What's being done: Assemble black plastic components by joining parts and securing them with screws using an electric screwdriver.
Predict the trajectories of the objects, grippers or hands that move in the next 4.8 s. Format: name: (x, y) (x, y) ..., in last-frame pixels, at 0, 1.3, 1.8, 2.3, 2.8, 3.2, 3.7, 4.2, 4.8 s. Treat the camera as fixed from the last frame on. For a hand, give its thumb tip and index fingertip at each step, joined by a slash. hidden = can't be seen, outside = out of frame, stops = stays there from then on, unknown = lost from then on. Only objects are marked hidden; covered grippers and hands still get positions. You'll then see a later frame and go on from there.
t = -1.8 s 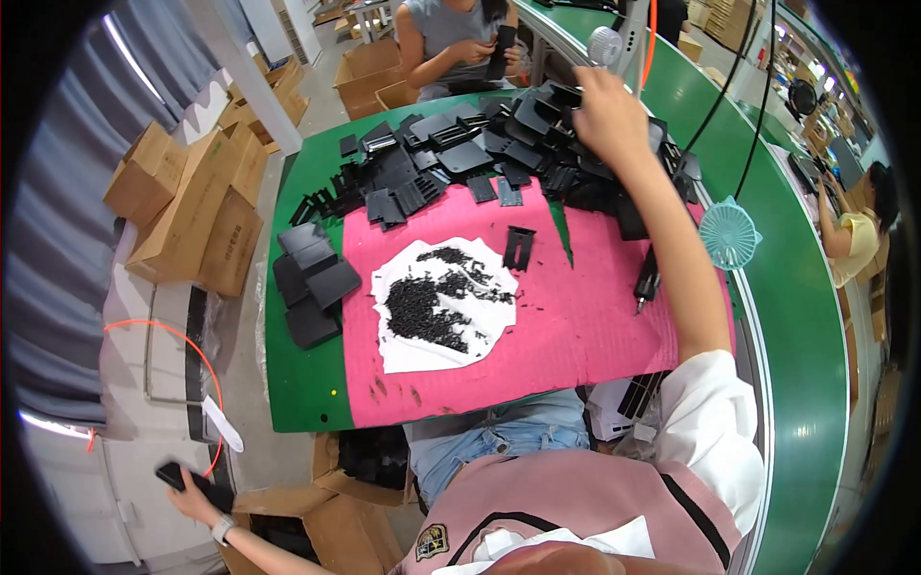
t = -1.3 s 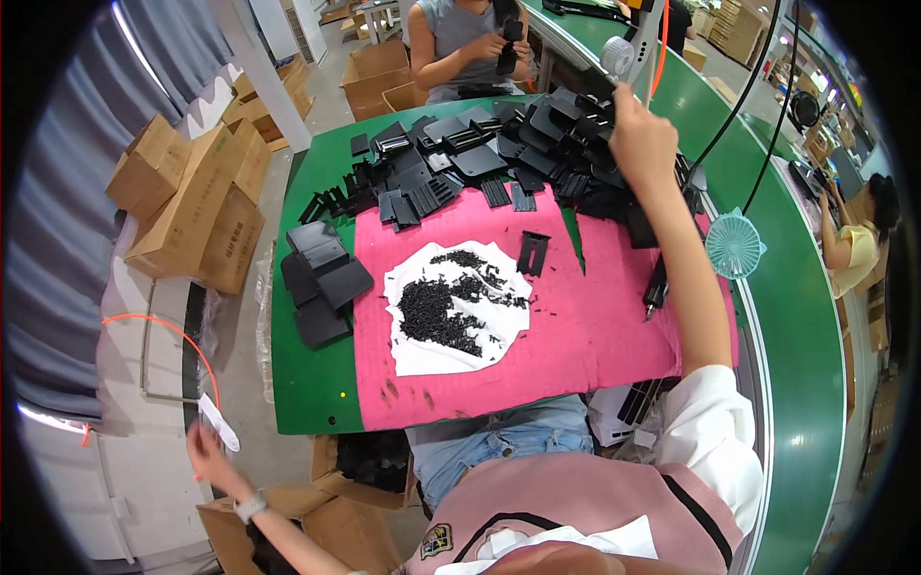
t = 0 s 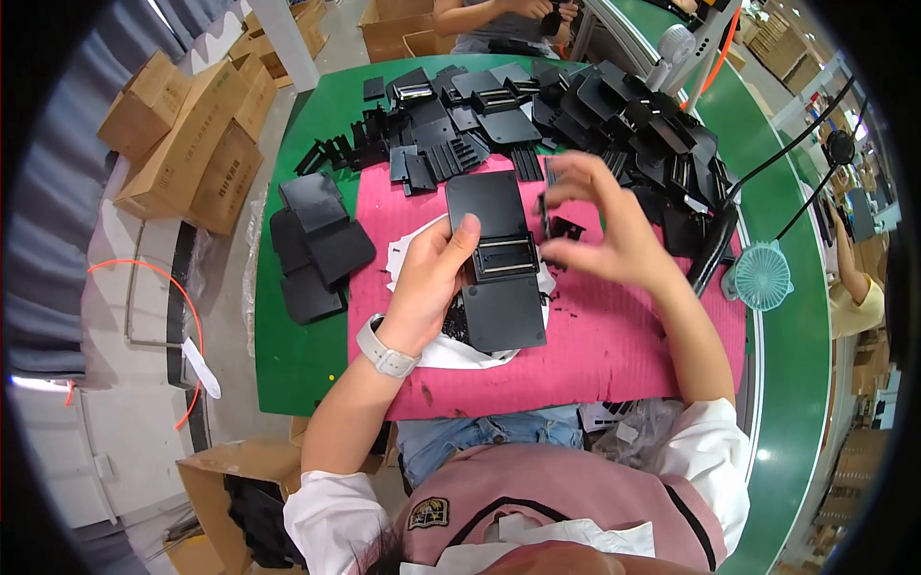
black electric screwdriver: (714, 250) (714, 250) (700, 263) (740, 244) (749, 288) (743, 288) (733, 282) (750, 280) (752, 295)
black plastic hinged stand: (497, 262) (601, 322) (615, 322) (615, 322) (615, 322) (615, 322) (615, 322) (597, 321) (589, 339)
small black ribbed cover plate: (545, 206) (602, 313) (604, 314) (604, 314) (604, 314) (604, 314) (604, 314) (604, 314) hidden
left hand: (474, 213)/(496, 226) (491, 273)/(487, 262) (486, 256)/(479, 250) (543, 277)/(552, 273) (568, 319)/(575, 302) (559, 321)/(566, 303) (565, 331)/(569, 312) (568, 308)/(563, 281) (569, 308)/(564, 283)
right hand: (551, 244)/(547, 173) (603, 331)/(617, 307) (696, 242)/(723, 242) (760, 244)/(720, 178) (808, 318)/(777, 241) (778, 306)/(748, 238) (771, 276)/(729, 228) (716, 296)/(686, 236) (639, 335)/(642, 276)

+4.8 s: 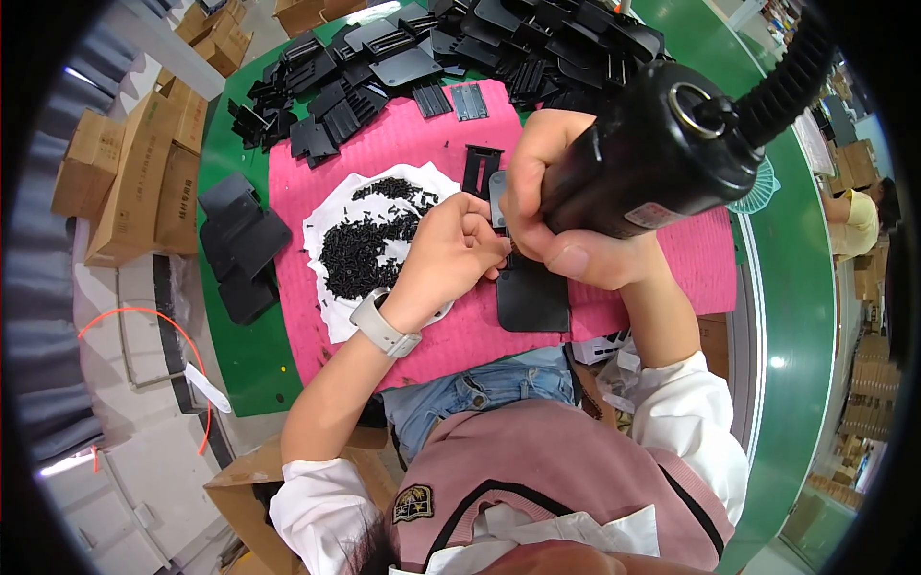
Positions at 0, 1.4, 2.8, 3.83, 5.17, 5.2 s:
black electric screwdriver: (640, 161) (678, 186) (703, 187) (750, 227) (611, 96) (611, 97)
black plastic hinged stand: (531, 276) (532, 258) (533, 250) (365, 276) hidden hidden
small black ribbed cover plate: hidden hidden (539, 245) (367, 276) hidden hidden
left hand: (506, 243)/(496, 217) (495, 243)/(499, 217) (513, 270)/(503, 224) (405, 295)/(359, 259) (406, 92)/(417, 49) (405, 89)/(418, 50)
right hand: (539, 271)/(542, 189) (782, 201)/(712, 120) (679, 232)/(643, 181) (814, 271)/(796, 206) (606, 130)/(640, 102) (605, 130)/(639, 101)

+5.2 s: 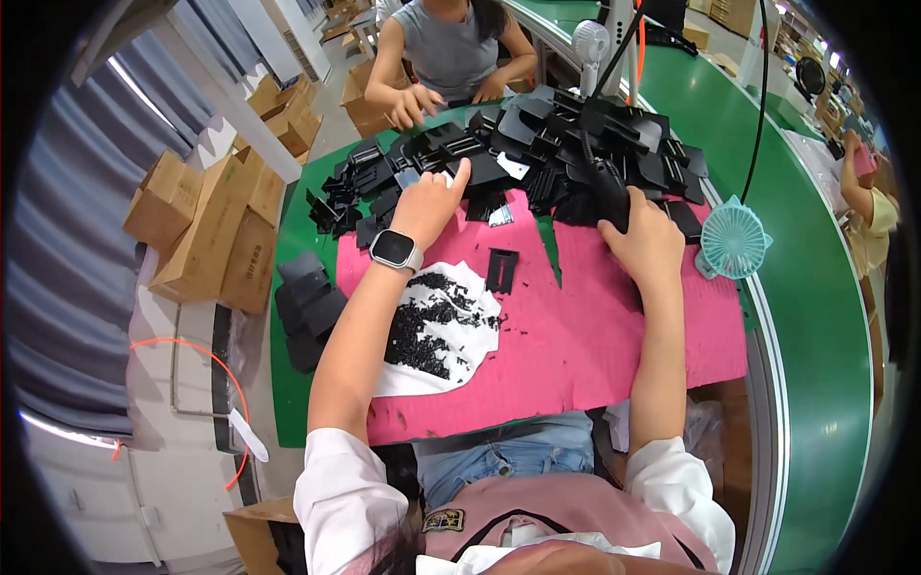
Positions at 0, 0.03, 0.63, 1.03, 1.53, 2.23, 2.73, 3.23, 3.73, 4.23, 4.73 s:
black electric screwdriver: (610, 194) (610, 195) (650, 232) (650, 232) (650, 232) (650, 232) (650, 232) (650, 232) (653, 238) (658, 222) (613, 232)
black plastic hinged stand: (468, 151) (468, 151) (459, 169) (438, 172) (419, 270) (445, 290) (447, 289) (547, 332) stops
small black ribbed cover plate: (499, 214) (499, 214) (494, 213) (491, 212) (486, 211) (444, 269) (446, 285) (554, 325) stops
left hand: (448, 201)/(455, 165) (447, 199)/(456, 166) (436, 242)/(439, 237) (420, 234)/(420, 225) (391, 261)/(406, 243) (419, 272)/(432, 257) (428, 278)/(442, 257) (423, 325)/(416, 311) (409, 310)/(401, 309) (415, 281)/(431, 289) (504, 316)/(512, 321)
right hand: (609, 225)/(636, 194) (608, 226)/(635, 194) (468, 213)/(484, 157) (450, 223)/(466, 171) (490, 221)/(508, 199) (463, 281)/(461, 263) (453, 306)/(451, 281) (556, 351)/(558, 327) (656, 231)/(679, 229) (648, 209)/(639, 196) (679, 205)/(597, 163)

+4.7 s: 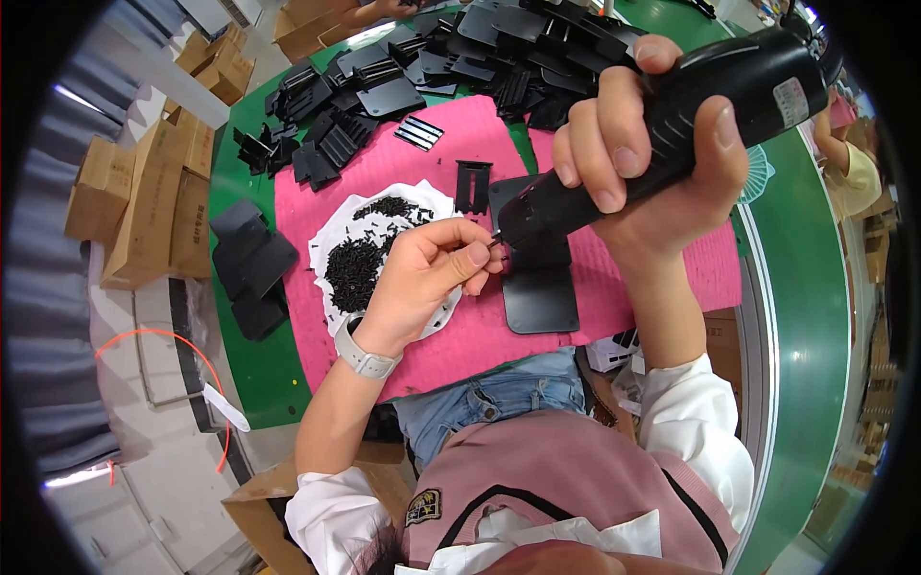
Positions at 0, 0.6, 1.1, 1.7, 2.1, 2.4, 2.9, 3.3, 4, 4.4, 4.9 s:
black electric screwdriver: (662, 137) (641, 140) (621, 132) (613, 139) (619, 148) (620, 152) (665, 169) (661, 170) (659, 165) (659, 176) (706, 160)
black plastic hinged stand: (535, 259) (535, 259) (536, 275) (535, 277) (533, 280) (535, 280) (535, 255) stops
left hand: (486, 243)/(495, 248) (501, 256)/(499, 227) (512, 249)/(497, 233) (511, 250)/(495, 231) (511, 252)/(495, 233) (512, 251)/(497, 227) (481, 227)/(482, 212) (454, 215)/(483, 229) (471, 229)/(488, 233) (479, 242)/(493, 238) (424, 219)/(405, 219)
right hand: (748, 117)/(644, 41) (696, 116)/(609, 66) (514, 221)/(519, 157) (499, 231)/(510, 184) (509, 231)/(523, 197) (518, 239)/(532, 213) (710, 214)/(628, 128) (732, 196)/(658, 109) (726, 168)/(661, 94) (719, 188)/(651, 110) (704, 186)/(648, 127)

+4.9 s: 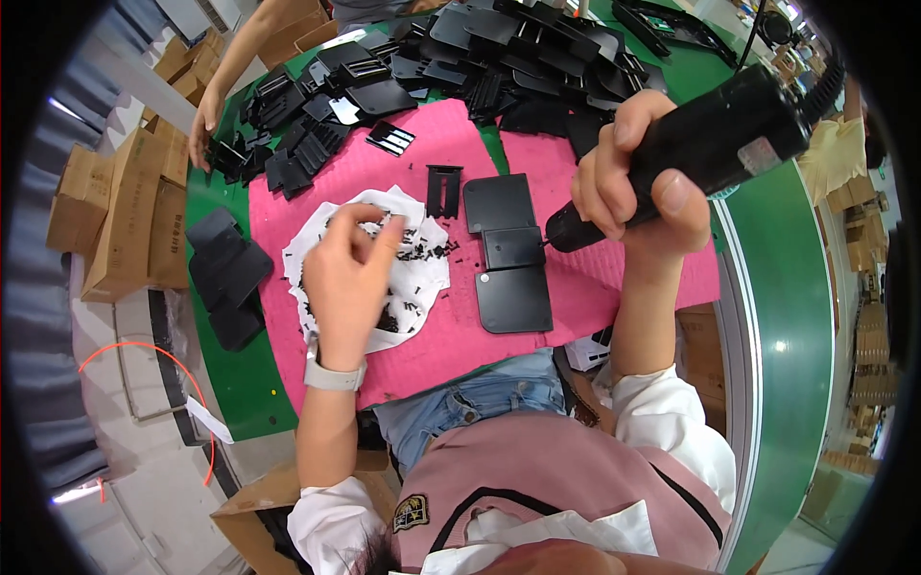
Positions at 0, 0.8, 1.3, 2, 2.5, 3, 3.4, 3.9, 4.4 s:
black electric screwdriver: (676, 158) (652, 151) (688, 154) (604, 155) stops
black plastic hinged stand: (508, 253) (508, 253) (497, 247) (468, 331) (359, 234) (316, 329) (250, 555) hidden hidden
black plastic hinged stand: hidden hidden hidden hidden hidden hidden hidden (364, 66) (319, 214)
small black ribbed cover plate: (514, 247) (516, 240) (511, 245) (457, 389) (306, 301) hidden hidden hidden hidden
left hand: (397, 225)/(378, 227) (498, 279)/(480, 234) (477, 261)/(455, 223) (416, 319)/(432, 282) (318, 215)/(334, 177) (285, 302)/(285, 284) (231, 554)/(236, 544) (185, 444)/(181, 437) (319, 211)/(324, 190)
right hand: (675, 184)/(617, 126) (587, 208)/(573, 169) (676, 163)/(617, 82) (514, 290)/(455, 226) (423, 266)/(415, 170) (466, 201)/(420, 242) (416, 213)/(408, 202) (383, 74)/(380, 57) (366, 268)/(342, 217)

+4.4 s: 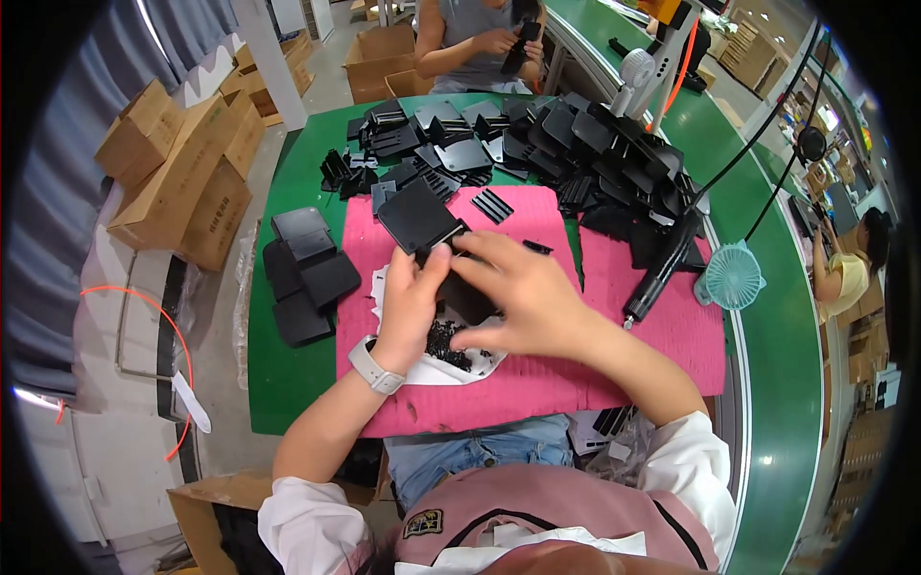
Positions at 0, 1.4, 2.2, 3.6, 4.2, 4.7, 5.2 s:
black electric screwdriver: (663, 264) (663, 264) (663, 264) (684, 256) (676, 264) (682, 257) (676, 256)
black plastic hinged stand: (443, 247) (473, 280) (564, 337) (564, 337) (564, 337) (564, 337) (559, 354)
small black ribbed cover plate: (492, 206) (483, 279) (569, 331) (569, 331) (569, 331) (569, 331) hidden
left hand: (439, 244)/(441, 228) (461, 276)/(468, 272) (438, 275)/(437, 269) (523, 321)/(520, 321) (517, 332)/(513, 326) (529, 327)/(522, 331) (532, 348)/(538, 343)
right hand: (470, 305)/(465, 256) (501, 308)/(508, 279) (639, 283)/(655, 266) (737, 262)/(679, 177) (697, 239)/(654, 198) (689, 243)/(646, 212) (593, 301)/(596, 260)

